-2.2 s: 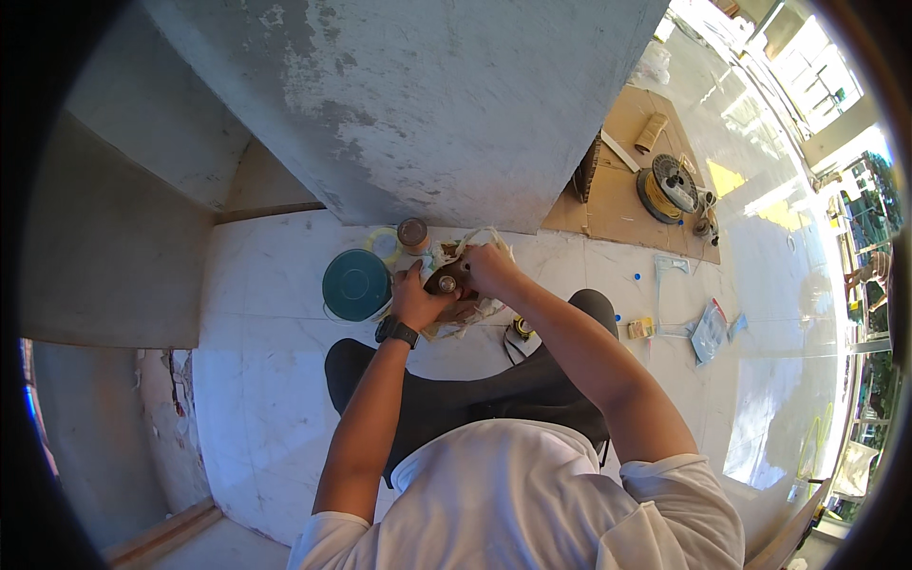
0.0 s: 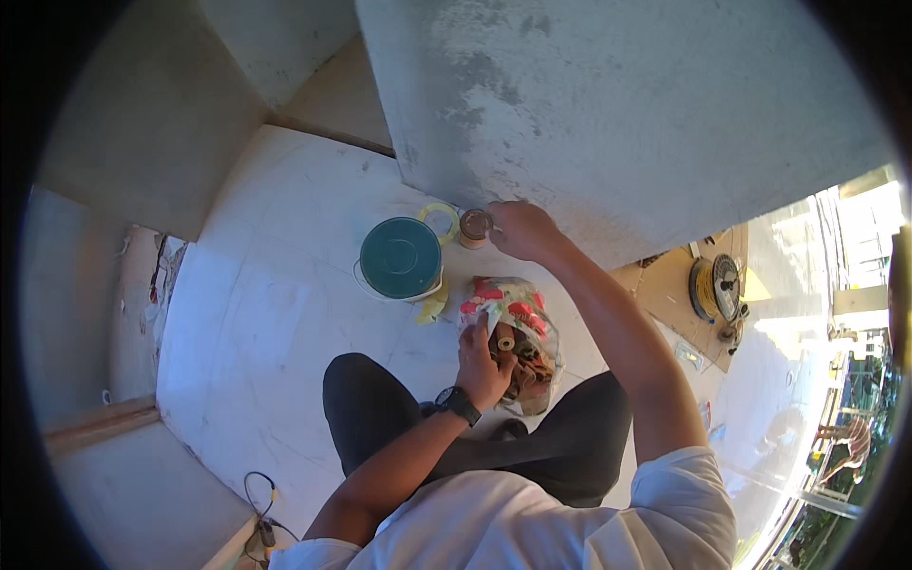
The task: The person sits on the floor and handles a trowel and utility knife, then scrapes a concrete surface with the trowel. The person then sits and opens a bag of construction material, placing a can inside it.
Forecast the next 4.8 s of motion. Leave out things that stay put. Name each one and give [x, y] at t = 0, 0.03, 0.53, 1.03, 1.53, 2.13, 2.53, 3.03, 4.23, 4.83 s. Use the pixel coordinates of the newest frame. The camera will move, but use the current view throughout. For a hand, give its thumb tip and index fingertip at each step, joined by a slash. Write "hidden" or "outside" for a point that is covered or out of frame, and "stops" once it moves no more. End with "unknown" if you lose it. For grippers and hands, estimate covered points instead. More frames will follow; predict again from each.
yellow and white can: [475, 228] [473, 228] [472, 243] [650, 290] [560, 318] [568, 313] [587, 338] [597, 336] [555, 321] [566, 302]
red and white printed sack of tools: [513, 342] [510, 343] [505, 341] [526, 307] [513, 307] [522, 296] [512, 297] [520, 308] stops
left hand: [507, 352]/[484, 311] [506, 357]/[482, 315] [493, 372]/[468, 323] [512, 307]/[490, 264] [505, 309]/[489, 264] [521, 310]/[521, 289] [527, 297]/[518, 281] [565, 297]/[551, 297] [578, 293]/[566, 296] [528, 298]/[527, 279]
right hand: [505, 250]/[493, 225] [496, 242]/[484, 217] [493, 250]/[476, 218] [652, 312]/[676, 263] [556, 320]/[568, 283] [558, 330]/[576, 281] [567, 360]/[602, 312] [594, 337]/[618, 320] [541, 342]/[558, 297] [552, 315]/[580, 282]

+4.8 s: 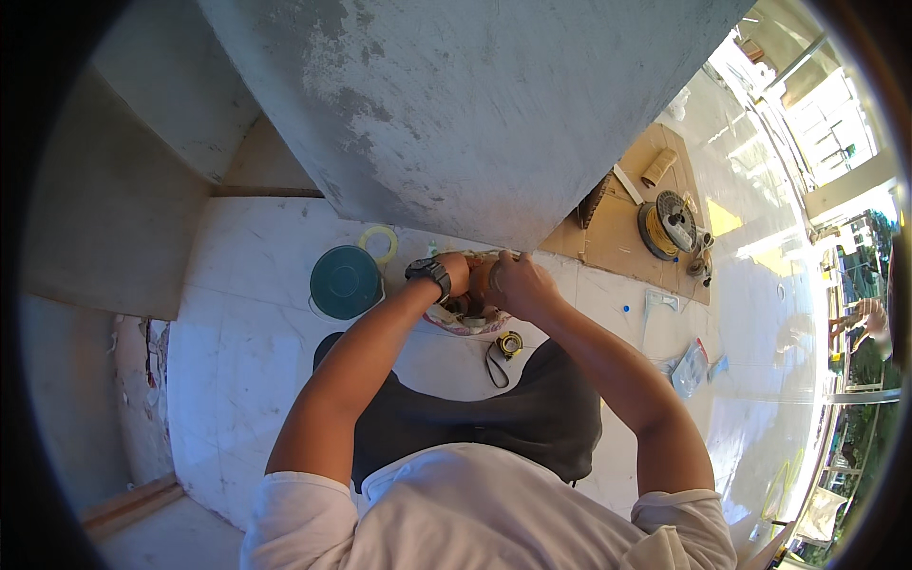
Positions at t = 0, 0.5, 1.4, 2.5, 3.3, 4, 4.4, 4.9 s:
yellow and white can: [489, 281] [491, 283] [484, 279] [473, 283] [481, 287] [512, 270] [538, 256] [536, 319]
left hand: [469, 291]/[465, 275] [458, 290]/[460, 283] [485, 248]/[499, 226] [447, 278]/[439, 241] [454, 295]/[435, 276] [443, 298]/[429, 282] stops
right hand: [487, 298]/[507, 260] [485, 304]/[509, 267] [485, 306]/[466, 276] [528, 288]/[514, 269] [452, 278]/[446, 268] [485, 313]/[476, 293] [564, 265]/[562, 226] [529, 316]/[540, 297]

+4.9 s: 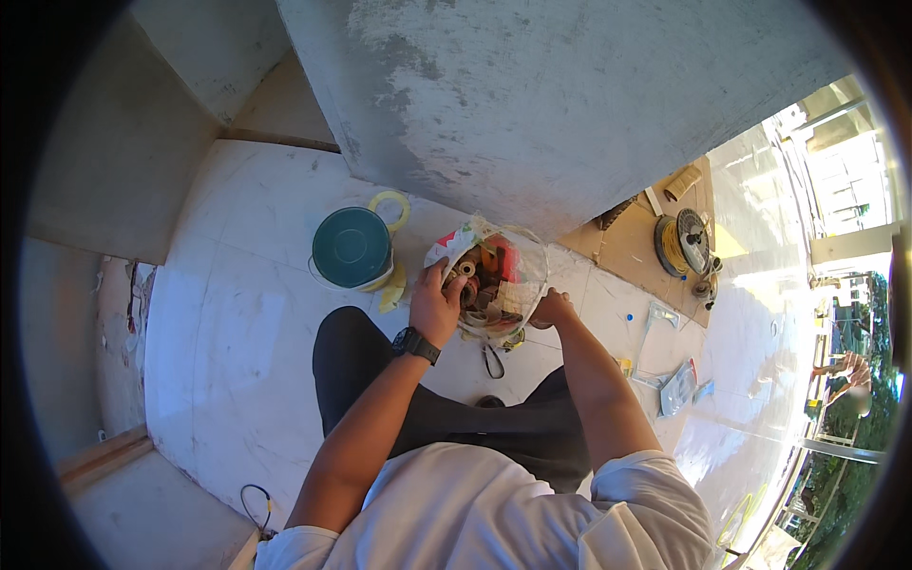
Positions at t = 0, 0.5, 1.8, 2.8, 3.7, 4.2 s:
right hand: [534, 308]/[547, 291] [487, 281]/[483, 272] [517, 284]/[528, 280] [504, 288]/[506, 285] [478, 279]/[479, 269] [479, 291]/[469, 275]

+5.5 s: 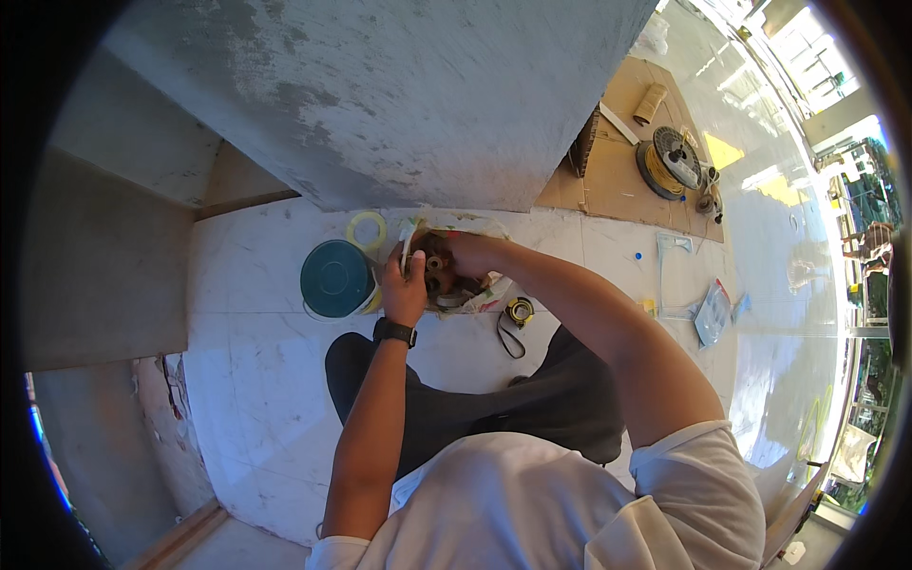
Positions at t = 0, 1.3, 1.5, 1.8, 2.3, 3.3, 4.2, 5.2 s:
yellow and white can: hidden [531, 254] [492, 239] [406, 311] [440, 279] [421, 292] [420, 291] hidden
red and white printed sack of tools: [453, 268] [463, 278] [467, 273] [468, 273] [466, 274] [468, 278] [467, 272] [445, 289]
left hand: [423, 251]/[408, 238] [423, 249]/[422, 241] [421, 245]/[424, 239] [422, 241]/[431, 228] [429, 245]/[439, 237] [424, 242]/[439, 240] [415, 246]/[430, 244] [483, 287]/[465, 262]
right hand: [447, 275]/[439, 263] [544, 262]/[556, 225] [543, 255]/[534, 185] [455, 275]/[446, 253] [482, 265]/[485, 223] [483, 281]/[443, 238] [486, 279]/[456, 268] [494, 252]/[508, 256]

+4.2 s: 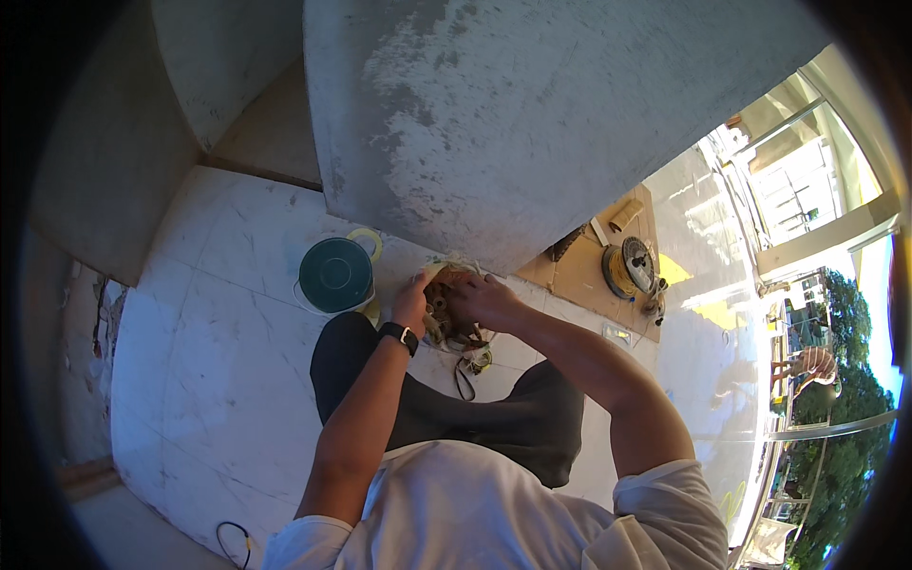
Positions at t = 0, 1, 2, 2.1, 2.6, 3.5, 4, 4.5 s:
yellow and white can: [460, 296] hidden hidden hidden hidden [596, 287] [596, 287] hidden
red and white printed sack of tools: [455, 308] [428, 316] [408, 314] [409, 311] [400, 294] [430, 318] [448, 279] [427, 316]
left hand: [421, 271]/[427, 275] [466, 324]/[455, 299] [449, 307]/[446, 294] [449, 304]/[446, 293] [451, 293]/[447, 286] [409, 322]/[398, 337] [430, 264]/[417, 282] [419, 318]/[407, 336]
right hand: [472, 318]/[450, 301] [490, 296]/[498, 303] [475, 285]/[481, 294] [477, 284]/[482, 293] [479, 282]/[479, 288] [483, 329]/[502, 339] [514, 264]/[517, 272] [467, 302]/[472, 262]

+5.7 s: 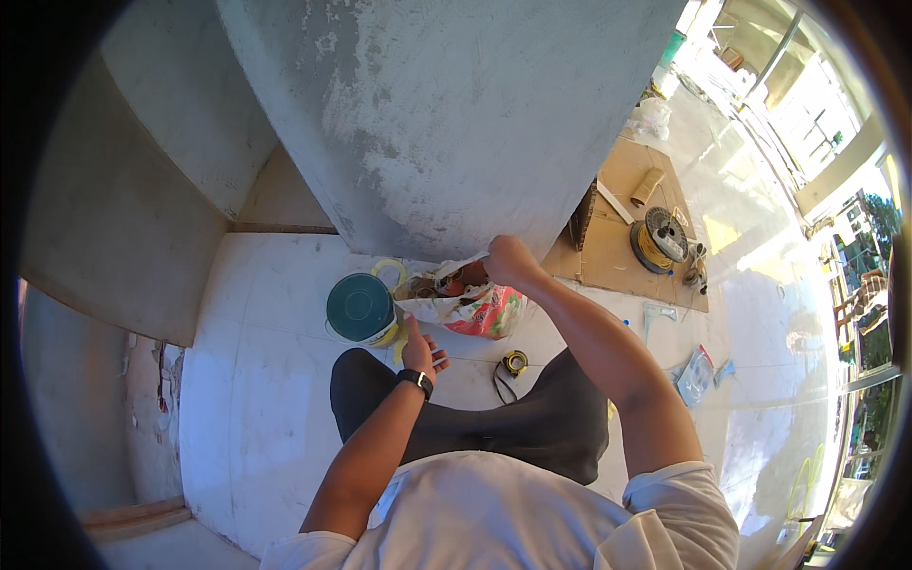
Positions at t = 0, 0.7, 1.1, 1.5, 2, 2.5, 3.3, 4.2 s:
red and white printed sack of tools: [467, 299] [486, 280] [487, 275] stops
left hand: [412, 310]/[433, 336] [443, 256]/[441, 267] [456, 259]/[448, 270] [368, 303]/[369, 312] [385, 517]/[377, 514] outside outside outside
right hand: [489, 260]/[496, 260] [537, 263]/[543, 280] [537, 251]/[544, 248] [498, 338]/[503, 334] [481, 383]/[473, 367] [508, 379]/[484, 357] outside outside

